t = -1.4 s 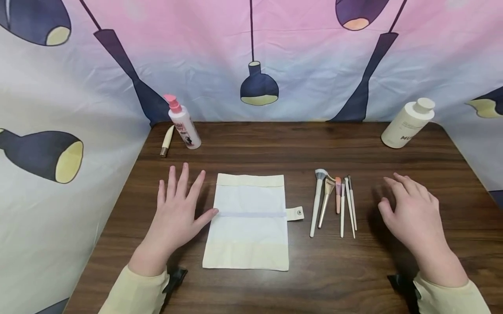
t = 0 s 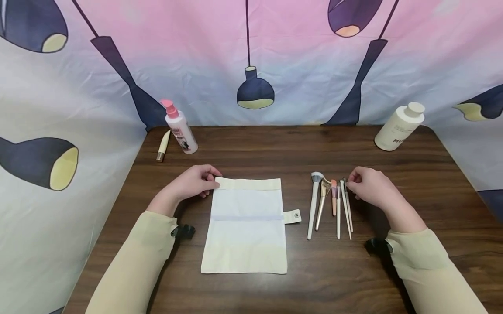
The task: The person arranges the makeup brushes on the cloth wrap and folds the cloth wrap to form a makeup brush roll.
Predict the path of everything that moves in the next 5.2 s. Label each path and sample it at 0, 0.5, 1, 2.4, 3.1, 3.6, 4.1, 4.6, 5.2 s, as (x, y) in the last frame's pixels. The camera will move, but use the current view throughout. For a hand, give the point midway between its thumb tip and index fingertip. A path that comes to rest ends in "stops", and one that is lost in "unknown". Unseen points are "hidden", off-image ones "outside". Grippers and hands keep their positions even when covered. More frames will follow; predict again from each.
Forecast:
thin brush with dark gray tip: (348, 205) (355, 206) (357, 210) (337, 192) (298, 185) (286, 183) (282, 193) (282, 199) (283, 206)
right hand: (345, 183) (341, 185) (341, 189) (332, 170) (294, 165) (285, 162) (276, 171) (275, 176) (273, 180)

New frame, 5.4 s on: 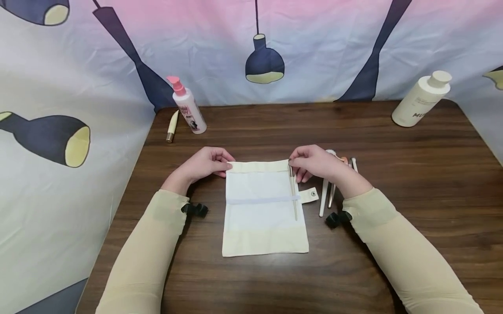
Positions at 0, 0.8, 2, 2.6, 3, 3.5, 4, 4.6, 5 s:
thin all-white brush: (360, 189) (360, 189) (360, 189) (360, 187) (367, 184) (367, 185) (357, 175) (329, 169) (307, 166)
right hand: (284, 164) (288, 174) (350, 153) (352, 166) (350, 169) (353, 165) (344, 152) (320, 146) (301, 144)

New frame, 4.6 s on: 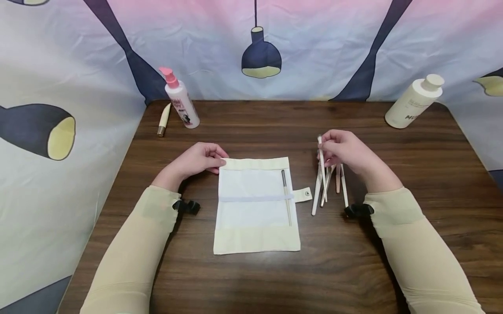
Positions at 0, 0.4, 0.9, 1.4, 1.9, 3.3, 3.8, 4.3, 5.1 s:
thin all-white brush: (323, 168) (301, 165) (285, 161) (281, 171) (279, 182) (280, 196) stops
right hand: (315, 145) (296, 142) (283, 142) (274, 149) (271, 162) (282, 169) (321, 158) (334, 172) (333, 168)

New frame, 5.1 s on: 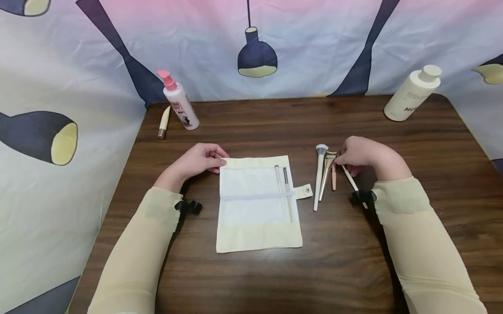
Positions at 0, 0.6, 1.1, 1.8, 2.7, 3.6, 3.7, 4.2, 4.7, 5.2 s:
thin cream brush with brown tip: (352, 181) (348, 169) (329, 157) (283, 165) (271, 176) (271, 186) (271, 188) (271, 195) stops
right hand: (333, 164) (333, 146) (321, 133) (281, 142) (264, 157) (264, 164) (265, 168) (266, 172) (296, 165) (335, 167)

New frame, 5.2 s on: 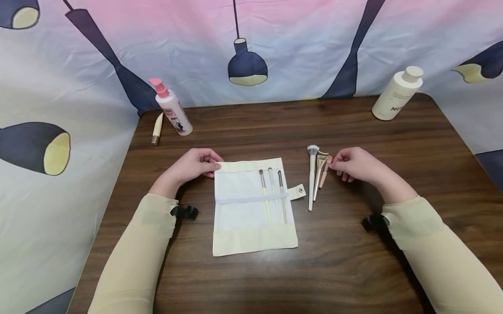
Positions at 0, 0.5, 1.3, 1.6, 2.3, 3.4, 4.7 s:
short pink brush: (325, 172) (326, 173) (337, 173) (342, 159) (318, 155) (251, 165) (253, 174)
right hand: (326, 167) (324, 169) (328, 173) (332, 159) (310, 153) (248, 161) (246, 162)

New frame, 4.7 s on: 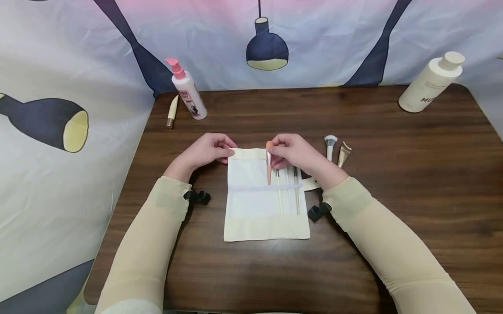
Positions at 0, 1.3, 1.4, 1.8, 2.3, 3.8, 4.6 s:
short pink brush: (269, 163) (268, 175) (268, 177) (268, 180) (268, 186) (267, 190) (267, 190)
right hand: (261, 151) (260, 160) (260, 163) (263, 172) (266, 176) (290, 162) (335, 164)

